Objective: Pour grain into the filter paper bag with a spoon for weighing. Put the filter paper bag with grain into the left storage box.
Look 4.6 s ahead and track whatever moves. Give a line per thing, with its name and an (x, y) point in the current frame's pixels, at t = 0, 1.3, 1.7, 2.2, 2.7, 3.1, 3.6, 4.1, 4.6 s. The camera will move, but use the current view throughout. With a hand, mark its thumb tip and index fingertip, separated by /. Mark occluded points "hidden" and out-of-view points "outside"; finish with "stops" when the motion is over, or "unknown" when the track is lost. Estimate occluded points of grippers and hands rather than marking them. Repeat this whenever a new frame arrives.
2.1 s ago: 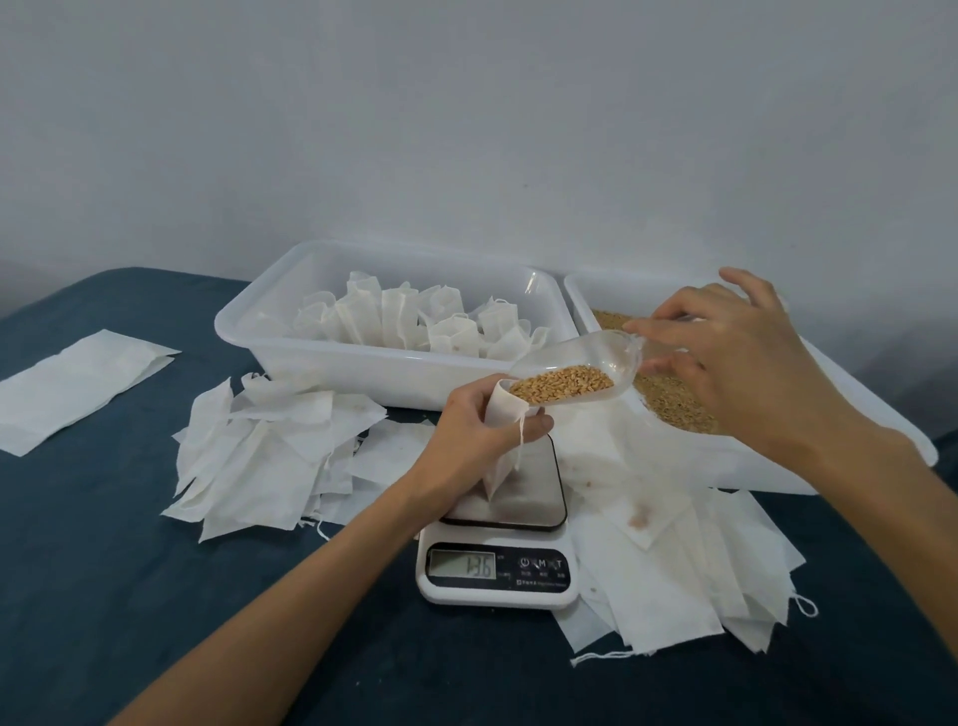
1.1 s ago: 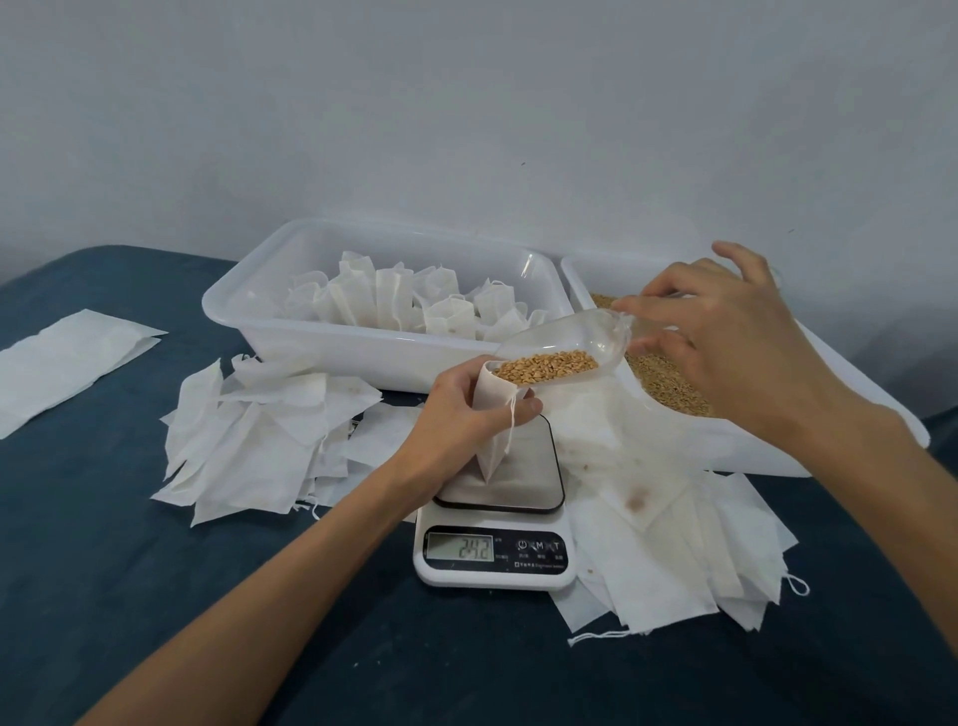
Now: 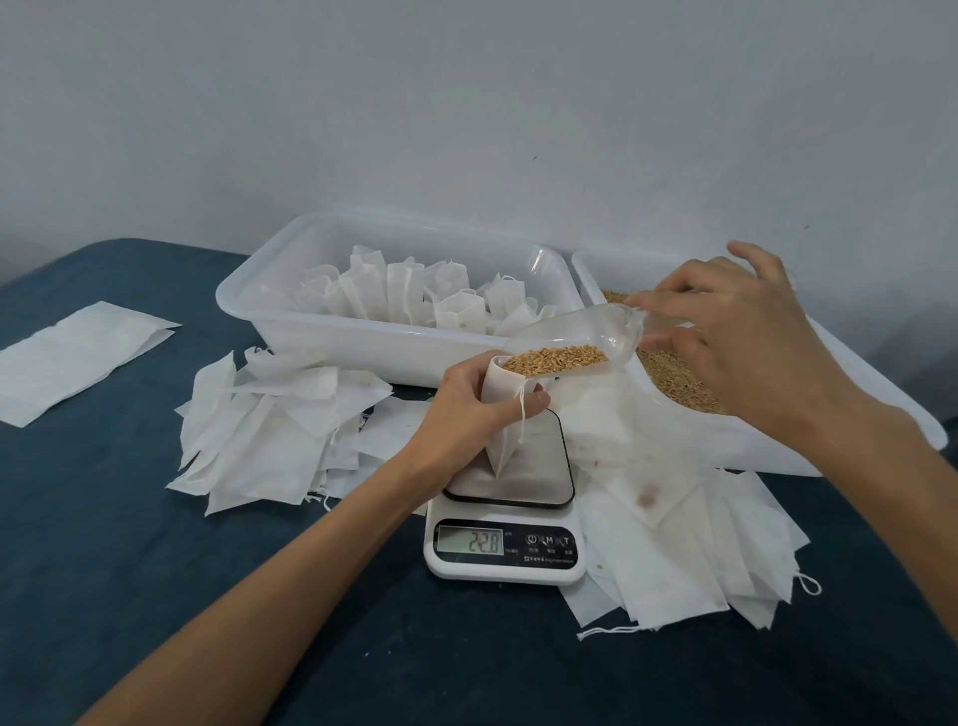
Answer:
clear plastic scoop: (585, 340) (585, 346) (665, 323) (677, 384) (694, 397) stops
white filter paper bag: (506, 412) (506, 413) (502, 414) (498, 419) (517, 275) (523, 325) (505, 301) stops
white filter paper bag: hidden hidden hidden hidden hidden hidden hidden (628, 430) (560, 387)
left hand: (547, 396)/(539, 381) (544, 394)/(540, 376) (544, 394)/(539, 380) (524, 375)/(546, 386) (545, 235)/(570, 241) (540, 315)/(544, 322) (646, 478)/(613, 450) (628, 417)/(625, 439) (562, 359)/(560, 379)
right hand: (659, 323)/(639, 305) (643, 346)/(630, 319) (690, 347)/(699, 323) (725, 399)/(737, 400) (673, 330)/(662, 330) (694, 330)/(682, 330) (703, 329)/(691, 329) (713, 324)/(702, 318) (574, 375)/(568, 374)

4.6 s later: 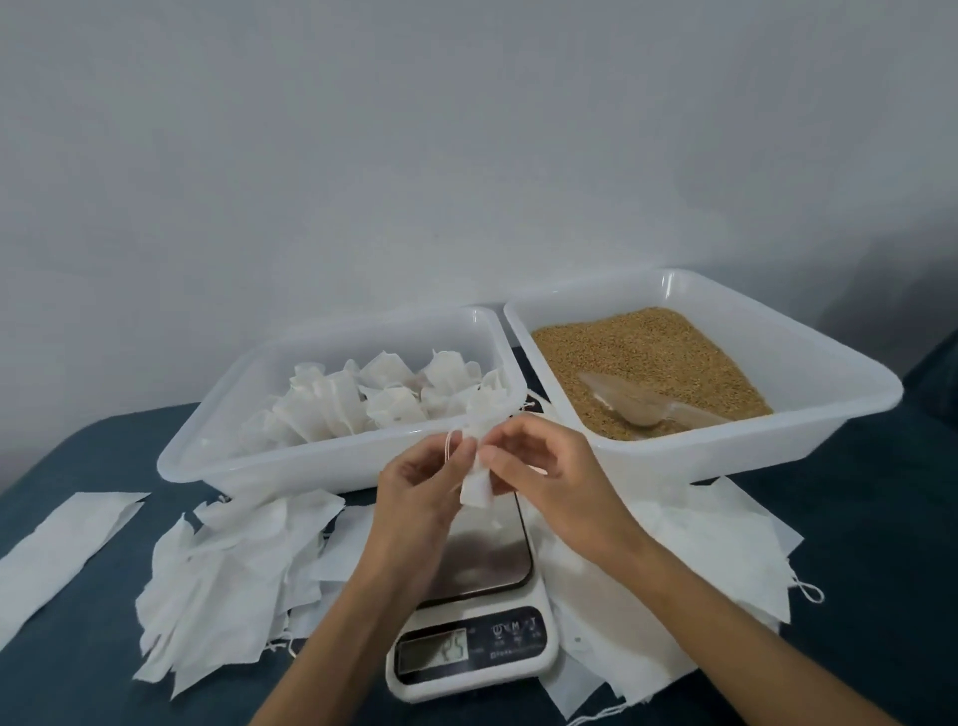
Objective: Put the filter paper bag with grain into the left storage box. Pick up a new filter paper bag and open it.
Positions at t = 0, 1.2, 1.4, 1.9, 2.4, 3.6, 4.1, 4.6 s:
white filter paper bag: (479, 464) (473, 487) (486, 466) (496, 452) (486, 447) (492, 460) (498, 469) (493, 469)
left hand: (472, 437)/(484, 452) (467, 465)/(473, 457) (467, 457)/(476, 453) (471, 471)/(468, 456) (442, 456)/(444, 438) (453, 469)/(458, 452) (456, 476)/(463, 461) (506, 478)/(476, 417)
right hand: (484, 451)/(481, 450) (502, 469)/(482, 475) (486, 448)/(482, 462) (518, 426)/(525, 436) (517, 423)/(529, 450) (512, 428)/(527, 466) (505, 439)/(549, 485) (484, 416)/(510, 469)

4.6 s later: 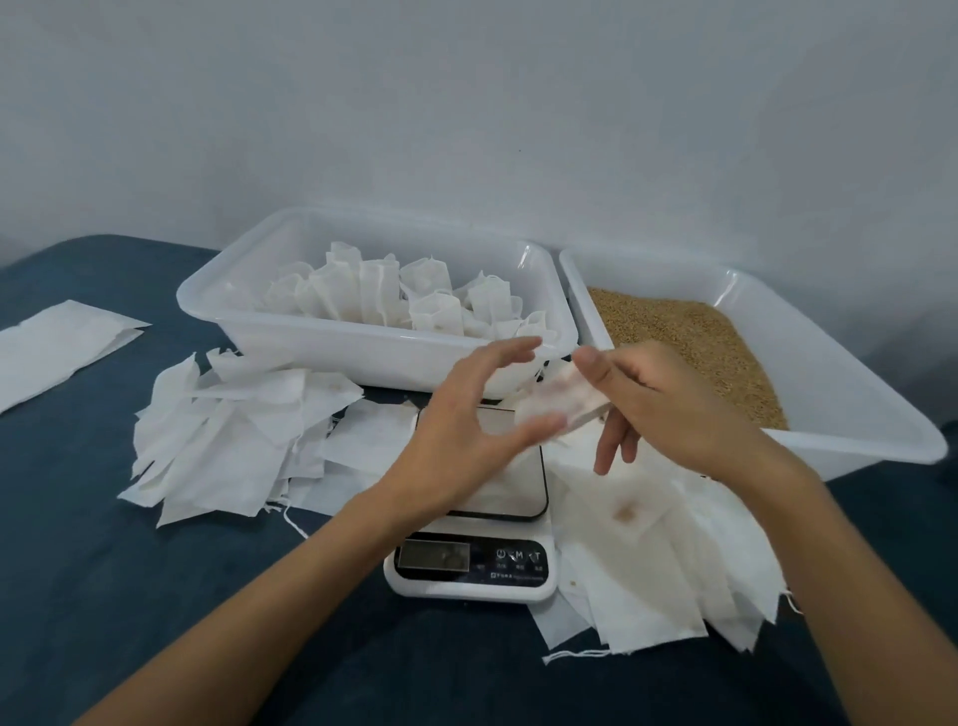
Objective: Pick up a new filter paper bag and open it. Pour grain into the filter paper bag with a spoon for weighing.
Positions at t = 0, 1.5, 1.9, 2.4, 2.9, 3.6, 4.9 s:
clear plastic scoop: hidden (698, 384) (678, 396) (632, 362) (675, 366) (679, 346) (587, 351)
white filter paper bag: (557, 400) (480, 413) (483, 414) (482, 413) (479, 410) (481, 412) (493, 416)
left hand: (558, 414)/(541, 345) (531, 405)/(509, 391) (535, 411)/(516, 392) (534, 406)/(516, 392) (531, 402)/(510, 389) (533, 403)/(515, 386) (543, 411)/(535, 381)
right hand: (576, 342)/(563, 407) (741, 398)/(755, 395) (691, 399)/(719, 404) (643, 364)/(664, 362) (728, 370)/(734, 369) (708, 370)/(726, 371) (644, 342)/(623, 313)

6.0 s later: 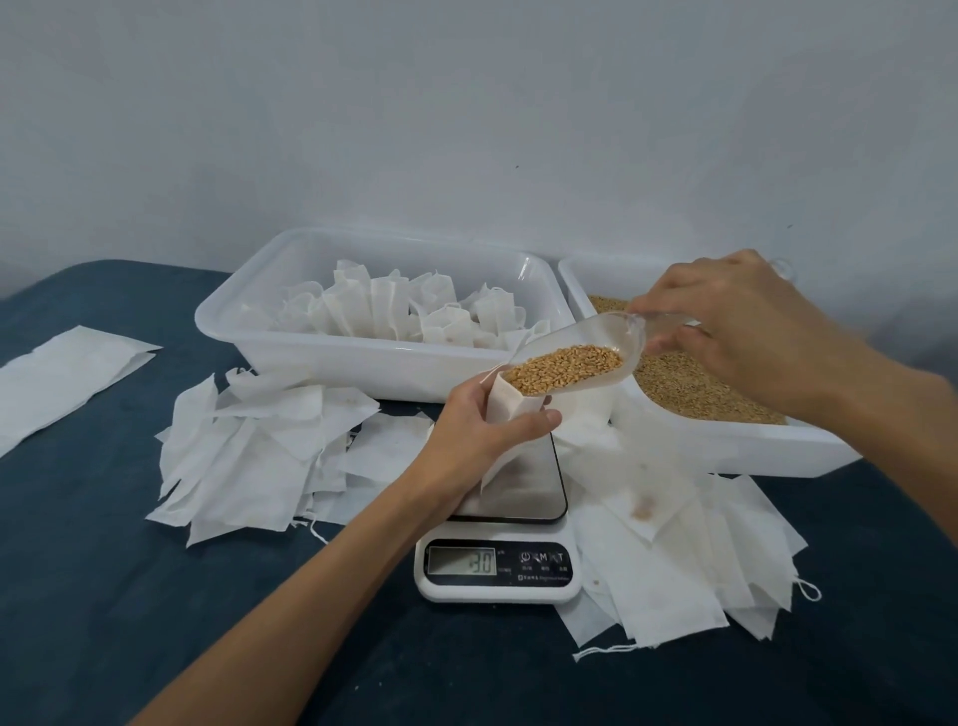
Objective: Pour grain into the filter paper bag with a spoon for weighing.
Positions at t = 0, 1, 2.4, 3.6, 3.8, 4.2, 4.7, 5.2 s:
clear plastic scoop: (587, 355) (594, 357) (598, 358) (594, 357) (592, 360) (591, 361) (658, 335) (680, 393)
left hand: (558, 414)/(550, 383) (558, 418)/(546, 388) (553, 415)/(543, 364) (552, 415)/(540, 365) (551, 414)/(541, 365) (548, 411)/(539, 365) (543, 402)/(546, 364) (548, 411)/(530, 357)
right hand: (662, 341)/(628, 321) (661, 343)/(636, 318) (664, 350)/(639, 320) (654, 350)/(635, 317) (655, 349)/(633, 320) (651, 354)/(630, 338) (686, 357)/(690, 339) (704, 413)/(723, 412)

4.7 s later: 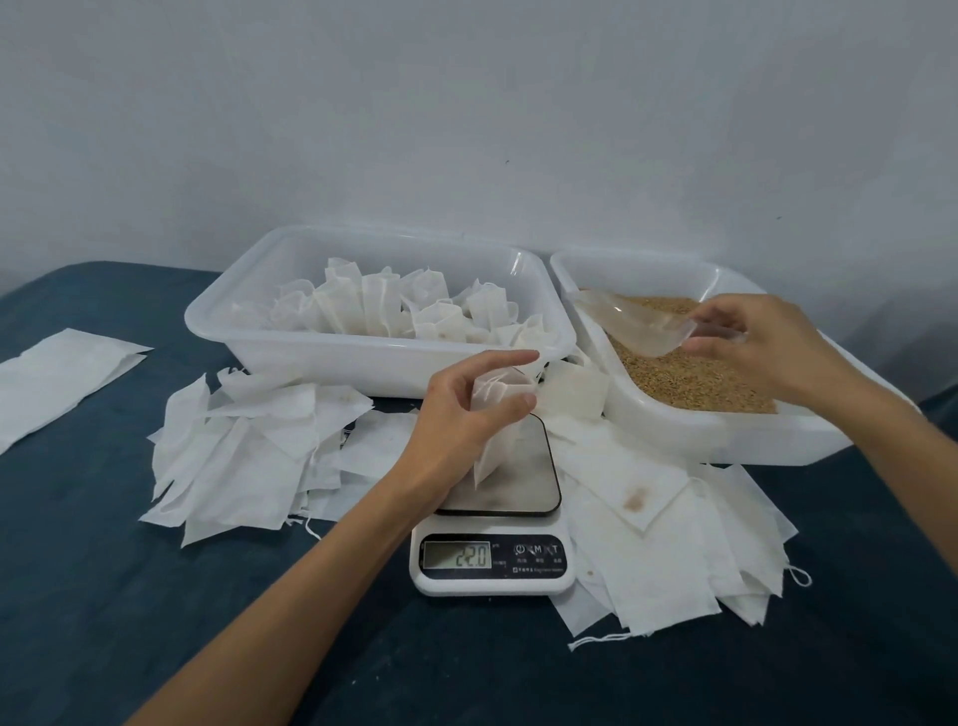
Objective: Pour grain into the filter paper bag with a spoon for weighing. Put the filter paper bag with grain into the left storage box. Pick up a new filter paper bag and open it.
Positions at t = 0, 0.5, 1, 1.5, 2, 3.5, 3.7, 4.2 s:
clear plastic scoop: (647, 326) (671, 385) (772, 384) stops
white filter paper bag: (500, 421) (499, 419) (498, 423) (480, 278) (474, 319) (497, 319) stops
left hand: (535, 396)/(538, 358) (540, 405)/(522, 351) (521, 384)/(535, 388) (497, 242)/(507, 239) (491, 303)/(489, 290) (532, 388)/(541, 381) (531, 390)/(543, 379) (526, 397)/(538, 380)
right hand: (677, 348)/(681, 330) (696, 404)/(715, 403) (641, 332)/(637, 321) (635, 339)/(632, 322) (684, 336)/(691, 329) (536, 390)/(532, 384) (541, 384)/(534, 379) (540, 391)/(542, 377)

